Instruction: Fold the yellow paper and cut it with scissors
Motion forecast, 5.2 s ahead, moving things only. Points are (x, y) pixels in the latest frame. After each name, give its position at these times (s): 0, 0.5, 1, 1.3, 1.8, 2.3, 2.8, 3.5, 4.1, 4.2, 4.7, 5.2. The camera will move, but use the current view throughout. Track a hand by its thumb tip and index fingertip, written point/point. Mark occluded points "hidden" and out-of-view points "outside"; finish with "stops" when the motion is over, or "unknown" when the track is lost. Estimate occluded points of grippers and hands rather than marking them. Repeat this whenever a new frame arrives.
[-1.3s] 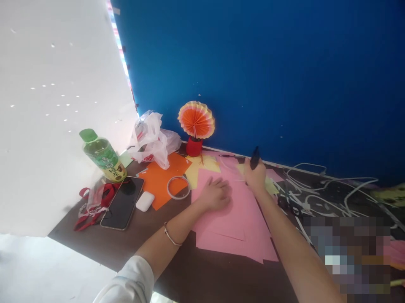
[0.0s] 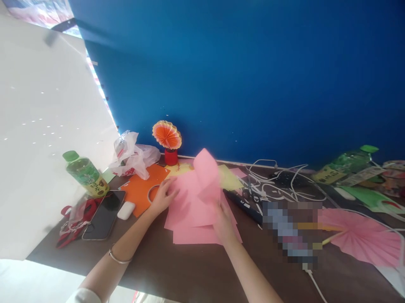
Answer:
pink paper sheet: (196, 192) (201, 191) (190, 211) (190, 210) (190, 212) (189, 214) (190, 214) (192, 212) stops
left hand: (177, 190)/(176, 181) (176, 187)/(170, 174) (166, 192)/(168, 181) (165, 188)/(164, 173) (187, 184)/(192, 182) (187, 181)/(190, 183) (190, 180)/(191, 183) (188, 177)/(189, 181) (185, 198)/(185, 187) stops
right hand: (215, 200)/(208, 198) (228, 196)/(215, 191) (236, 188)/(234, 183) (194, 189)/(192, 177) (193, 184)/(192, 180) (193, 182)/(192, 184) (195, 181)/(194, 183) (198, 181)/(194, 180) (197, 194)/(196, 184) (197, 194)/(196, 184) unknown

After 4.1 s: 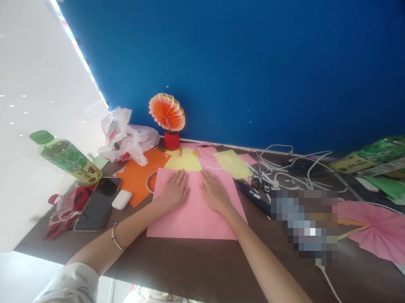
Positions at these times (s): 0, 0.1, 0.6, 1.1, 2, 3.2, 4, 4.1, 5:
pink paper sheet: (197, 203) (197, 203) (197, 203) (197, 204) (193, 192) (195, 186) (193, 187) (192, 187) (187, 187)

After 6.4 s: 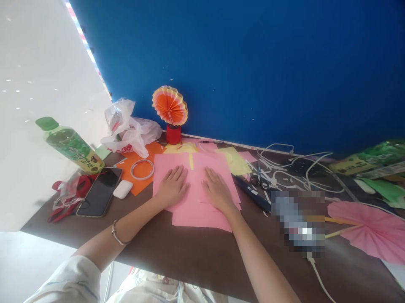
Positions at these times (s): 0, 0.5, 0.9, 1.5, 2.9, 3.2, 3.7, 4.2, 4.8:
black and yellow utility knife: (250, 193) (250, 193) (250, 193) (250, 193) (240, 177) (253, 174) (261, 174) (260, 170) hidden
pink paper sheet: (173, 180) (170, 180) (168, 181) (167, 182) (166, 181) (167, 181) (167, 181) (167, 182) (186, 193)
pink paper half sheet: (215, 178) (214, 178) (215, 180) (214, 181) (213, 182) (213, 182) (213, 182) (213, 182) (251, 171)
left hand: (188, 183)/(187, 170) (182, 185)/(183, 171) (183, 183)/(184, 170) (181, 186)/(179, 172) (181, 186)/(178, 171) (181, 186)/(179, 171) (181, 187)/(178, 171) (181, 188)/(178, 171) (185, 199)/(190, 184)
right hand: (203, 181)/(203, 169) (203, 181)/(203, 168) (204, 182)/(203, 169) (216, 180)/(219, 175) (245, 172)/(236, 170) (249, 175)/(252, 167) (255, 176)/(258, 174) (223, 182)/(232, 186) (273, 179)/(290, 173)

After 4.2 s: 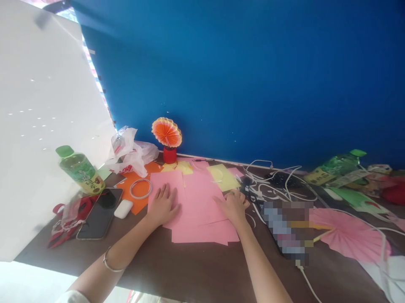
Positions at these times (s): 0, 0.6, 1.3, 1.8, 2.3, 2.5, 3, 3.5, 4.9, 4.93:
pink paper sheet: (166, 198) (184, 206) (189, 210) (188, 205) (184, 207) stops
pink paper half sheet: (206, 197) (237, 186) (261, 186) (254, 185) (242, 184) stops
yellow paper sheet: (223, 178) (223, 178) (223, 178) (223, 178) (219, 175) (219, 176) (219, 177) (188, 191) stops
left hand: (178, 204)/(175, 188) (182, 215)/(186, 200) (181, 216)/(185, 199) (184, 214)/(184, 197) (185, 213)/(185, 196) unknown
right hand: (216, 196)/(224, 201) (257, 192)/(269, 186) (247, 191)/(249, 185) (234, 190)/(232, 184) (225, 190)/(221, 188) (225, 190)/(221, 186) (228, 186)/(228, 186) (202, 202)/(200, 203) stops

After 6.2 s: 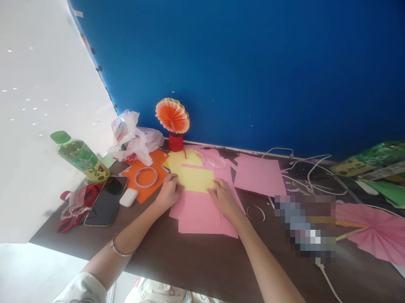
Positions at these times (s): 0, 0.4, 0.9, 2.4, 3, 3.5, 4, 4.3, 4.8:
yellow paper sheet: (196, 180) (196, 180) (197, 180) (194, 178) (195, 178) (193, 177) (194, 178) (194, 178) (196, 191)
left hand: (181, 185)/(178, 190) (181, 185)/(179, 189) (180, 186)/(181, 187) (196, 201)/(197, 186) (195, 201)/(198, 187) (182, 190)/(176, 175) (181, 187)/(185, 186) (179, 187)/(184, 187) (185, 180)/(184, 177)
right hand: (209, 188)/(208, 185) (209, 188)/(211, 190) (208, 189)/(215, 197) (213, 201)/(208, 188) (212, 193)/(212, 187) (211, 194)/(204, 194) (209, 193)/(203, 191) (205, 191)/(201, 191) (210, 187)/(210, 191)

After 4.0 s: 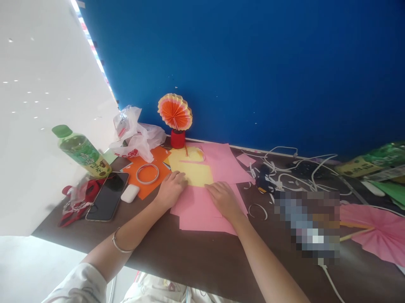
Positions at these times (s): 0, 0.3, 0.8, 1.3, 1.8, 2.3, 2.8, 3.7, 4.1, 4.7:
yellow paper sheet: (196, 175) (196, 175) (198, 189) (201, 178) (198, 170) (198, 179) (198, 180) (196, 180) (193, 175) (197, 183)
left hand: (183, 184)/(187, 184) (181, 184)/(186, 185) (187, 177)/(186, 174) (184, 178)/(171, 164) (186, 182)/(186, 168) (187, 186)/(195, 183) (191, 191)/(200, 191) (184, 186)/(195, 185) (181, 182)/(190, 179) (189, 190)/(187, 194)
right hand: (211, 191)/(205, 188) (207, 189)/(203, 188) (212, 184)/(211, 189) (221, 188)/(216, 182) (215, 188)/(211, 182) (208, 190)/(202, 187) (205, 193)/(198, 193) (214, 193)/(211, 196) (221, 186)/(218, 186) (209, 191)/(203, 193)

